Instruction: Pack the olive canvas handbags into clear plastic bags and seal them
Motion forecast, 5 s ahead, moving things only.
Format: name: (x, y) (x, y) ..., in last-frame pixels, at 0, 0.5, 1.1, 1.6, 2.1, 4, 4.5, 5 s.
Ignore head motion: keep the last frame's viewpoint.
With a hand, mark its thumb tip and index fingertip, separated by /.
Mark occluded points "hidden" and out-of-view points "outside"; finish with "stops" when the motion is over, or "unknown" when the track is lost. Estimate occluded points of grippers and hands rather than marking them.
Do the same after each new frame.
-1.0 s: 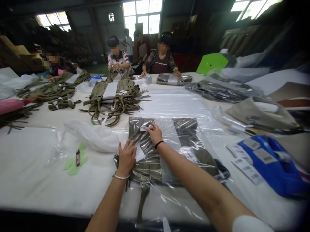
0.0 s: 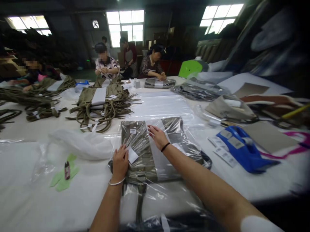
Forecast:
olive canvas handbag in clear plastic bag: (156, 150) (156, 150) (156, 150) (156, 150) (156, 150) (159, 150) (156, 143) (161, 142)
white label backing paper: (132, 155) (147, 158) (191, 175) (234, 191) outside hidden hidden hidden
left hand: (126, 153)/(128, 148) (148, 163)/(147, 155) (222, 188)/(226, 183) (237, 193)/(226, 199) (194, 194)/(190, 191) (127, 156)/(130, 161) (132, 114)/(138, 116) (191, 131)/(185, 129)
right hand: (150, 128)/(148, 127) (251, 186)/(248, 172) (267, 201)/(282, 193) (299, 209)/(278, 193) (294, 231)/(280, 218) (155, 140)/(155, 132) (155, 124)/(152, 117) (189, 128)/(176, 130)

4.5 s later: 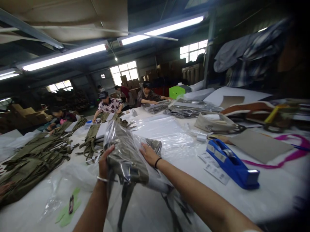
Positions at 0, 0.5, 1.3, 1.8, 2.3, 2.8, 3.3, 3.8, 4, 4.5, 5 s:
olive canvas handbag in clear plastic bag: (136, 164) (143, 164) (148, 170) (148, 164) (146, 168) (147, 167) (145, 170) (146, 168) (145, 170) (148, 167) (147, 170)
left hand: (111, 145)/(118, 145) (166, 150)/(162, 149) (119, 182)/(117, 186) outside/(108, 230) outside outside/(182, 212) outside outside (134, 225)/(137, 216) (152, 181)/(150, 177) (150, 202)/(148, 202)
right hand: (139, 148)/(139, 143) (168, 148)/(158, 151) (182, 173)/(179, 167) (229, 211)/(220, 197) outside outside (151, 175)/(151, 185) (126, 212)/(136, 185) (130, 209)/(135, 188) (140, 207)/(135, 208) (163, 205)/(156, 214)

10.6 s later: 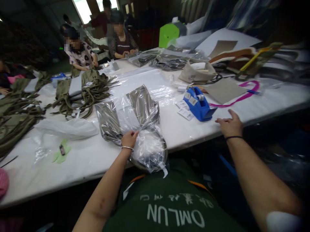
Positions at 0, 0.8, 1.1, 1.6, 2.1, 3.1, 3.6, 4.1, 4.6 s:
olive canvas handbag in clear plastic bag: (130, 119) (128, 121) (127, 120) (128, 119) (129, 120) (119, 123) (120, 132) (118, 135) (118, 135)
left hand: (137, 132)/(135, 136) (138, 133)/(135, 137) (138, 133)/(135, 136) (138, 134)/(136, 138) (139, 134)/(136, 137) (141, 137)/(147, 128) (142, 149)/(141, 136) (133, 156)/(131, 151) (133, 161)/(132, 157)

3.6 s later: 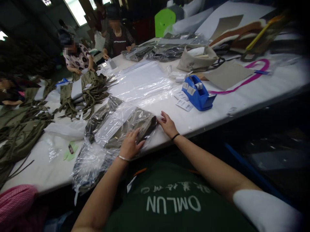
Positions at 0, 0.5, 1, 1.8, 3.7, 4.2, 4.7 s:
left hand: (141, 142)/(139, 130) (132, 150)/(130, 145) (133, 154)/(132, 151) (134, 135)/(137, 127) (155, 138)/(155, 130) (150, 137)/(156, 129) (151, 136)/(155, 129)
right hand: (157, 120)/(161, 112) (155, 139)/(155, 135) (141, 132)/(144, 137) (151, 128)/(156, 122) (142, 130)/(141, 130) (226, 85)/(220, 90) (217, 101)/(219, 103)

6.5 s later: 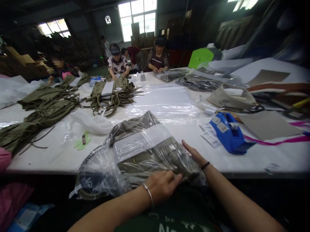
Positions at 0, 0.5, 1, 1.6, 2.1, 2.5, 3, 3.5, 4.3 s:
olive canvas handbag in clear plastic bag: (145, 151) (155, 137) (158, 135) (136, 141) (139, 138) (139, 138) (138, 139) (137, 142) (141, 141)
left hand: (176, 184)/(181, 175) (182, 181)/(182, 178) (131, 149)/(136, 148) (152, 169)/(155, 152) (155, 165)/(163, 152) (152, 168)/(162, 155) (154, 167)/(168, 160) (168, 172)/(175, 162) (167, 157)/(167, 147)
right hand: (177, 144)/(179, 153) (184, 134)/(183, 130) (168, 144)/(168, 142) (175, 149)/(173, 143) (170, 150)/(167, 146) (165, 152)/(161, 155) (167, 149)/(165, 157) (168, 154)/(171, 159) (186, 158)/(184, 147)

